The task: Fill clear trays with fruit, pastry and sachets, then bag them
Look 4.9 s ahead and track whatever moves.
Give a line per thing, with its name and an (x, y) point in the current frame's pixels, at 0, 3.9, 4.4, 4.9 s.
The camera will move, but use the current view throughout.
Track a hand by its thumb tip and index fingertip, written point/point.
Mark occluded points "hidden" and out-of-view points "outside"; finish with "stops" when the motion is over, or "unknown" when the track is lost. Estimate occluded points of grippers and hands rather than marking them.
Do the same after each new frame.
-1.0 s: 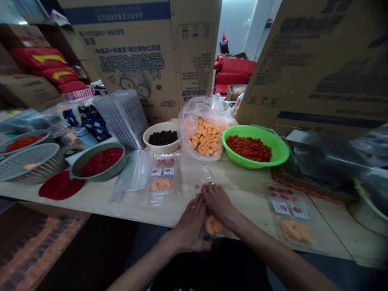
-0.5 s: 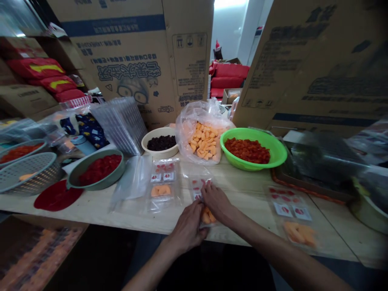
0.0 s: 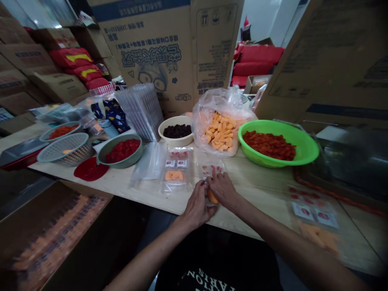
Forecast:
filled clear snack tray: (213, 183) (177, 166) stops
filled clear snack tray: (315, 221) hidden (264, 195) (266, 185)
clear plastic bag: hidden (148, 163) (150, 161) (174, 169)
left hand: (215, 207)/(211, 186) (143, 178)/(146, 180) (142, 174)/(145, 175) unknown

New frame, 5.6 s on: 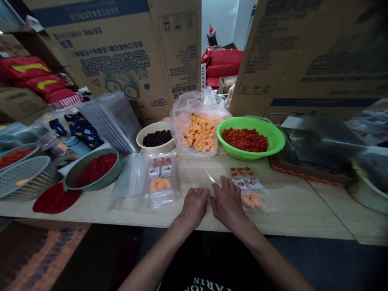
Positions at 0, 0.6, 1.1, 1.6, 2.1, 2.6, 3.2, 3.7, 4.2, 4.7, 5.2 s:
filled clear snack tray: (247, 188) (247, 188) (238, 189) (237, 188) (238, 235) (235, 215) (225, 207) (217, 201) (215, 200) (214, 195) (209, 182)
clear plastic bag: (203, 184) (202, 182) (214, 179) (205, 178) (216, 186) (209, 183) (214, 183) (213, 189) (211, 189) (210, 185) (209, 182)
left hand: (204, 194)/(208, 199) (186, 191)/(194, 173) (220, 196)/(228, 183) (207, 192)/(215, 175) (207, 194)/(218, 175) (197, 194)/(216, 178) (201, 203)/(220, 186) (225, 237)/(220, 196) (222, 232)/(213, 202) (220, 224)/(208, 196) (206, 208)/(207, 200)
right hand: (215, 195)/(214, 189) (222, 187)/(217, 178) (250, 181)/(248, 179) (246, 187)/(244, 180) (240, 210)/(228, 203) (238, 200)/(233, 197) (228, 194)/(226, 190) (222, 196)/(217, 185) (213, 196)/(209, 190) (205, 186)/(206, 181) (216, 216)/(208, 215)

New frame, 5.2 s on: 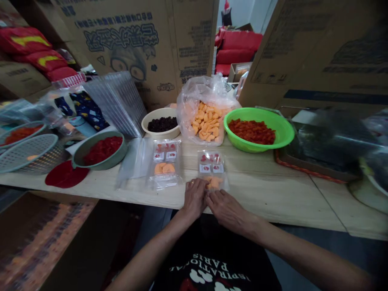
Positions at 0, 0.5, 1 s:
filled clear snack tray: (212, 171) (216, 172) (162, 152)
clear plastic bag: (212, 171) (216, 173) (162, 154)
left hand: (207, 194)/(209, 186) (211, 195)/(216, 188) (154, 178)/(162, 177)
right hand: (216, 202)/(209, 200) (225, 178)/(227, 171) (174, 161)/(176, 152)

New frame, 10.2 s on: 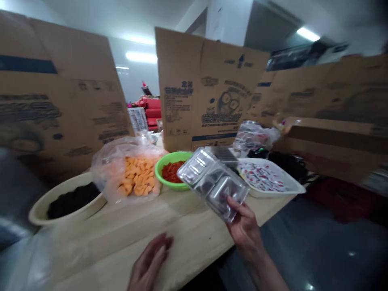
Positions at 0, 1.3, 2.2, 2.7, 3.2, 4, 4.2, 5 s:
stack of empty clear trays: (213, 183) (140, 232) (145, 242) (137, 242) (166, 219) (162, 234) (172, 225) (176, 232)
empty clear tray: hidden hidden hidden hidden hidden hidden (151, 235) (153, 222)
left hand: (161, 245)/(167, 230) (134, 238)/(137, 240) (135, 237)/(140, 237) (133, 238)/(138, 241) (107, 248)/(100, 259) (157, 230)/(159, 233) (158, 223)/(156, 237) (170, 226)/(173, 230)
right hand: (228, 199)/(227, 191) (148, 256)/(147, 232) (152, 242)/(147, 227) unknown

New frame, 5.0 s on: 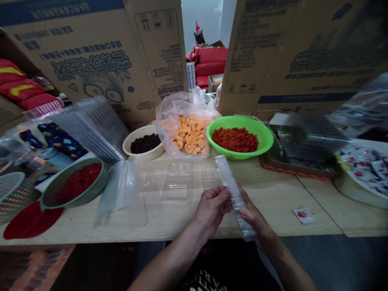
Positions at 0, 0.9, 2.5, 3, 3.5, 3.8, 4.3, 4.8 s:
stack of empty clear trays: (235, 198) outside outside outside hidden hidden hidden hidden
empty clear tray: (210, 179) (216, 187) (213, 184) stops
empty clear tray: hidden (270, 194) (251, 192) (246, 186) (241, 180) stops
bunch of white and red sachets: hidden hidden (352, 162) (288, 168) (227, 173) (191, 177) (183, 175) (194, 163)
white and red sachet: hidden hidden hidden hidden hidden hidden (180, 169) (167, 172)
left hand: (232, 191)/(230, 195) (213, 204)/(210, 185) (248, 214)/(248, 201) (244, 212)/(242, 196) (192, 209)/(182, 192) (185, 179)/(188, 177) (179, 171)/(182, 173) (172, 174)/(168, 170)
right hand: (241, 207)/(233, 182) (366, 166)/outside (347, 163)/(346, 172) unknown

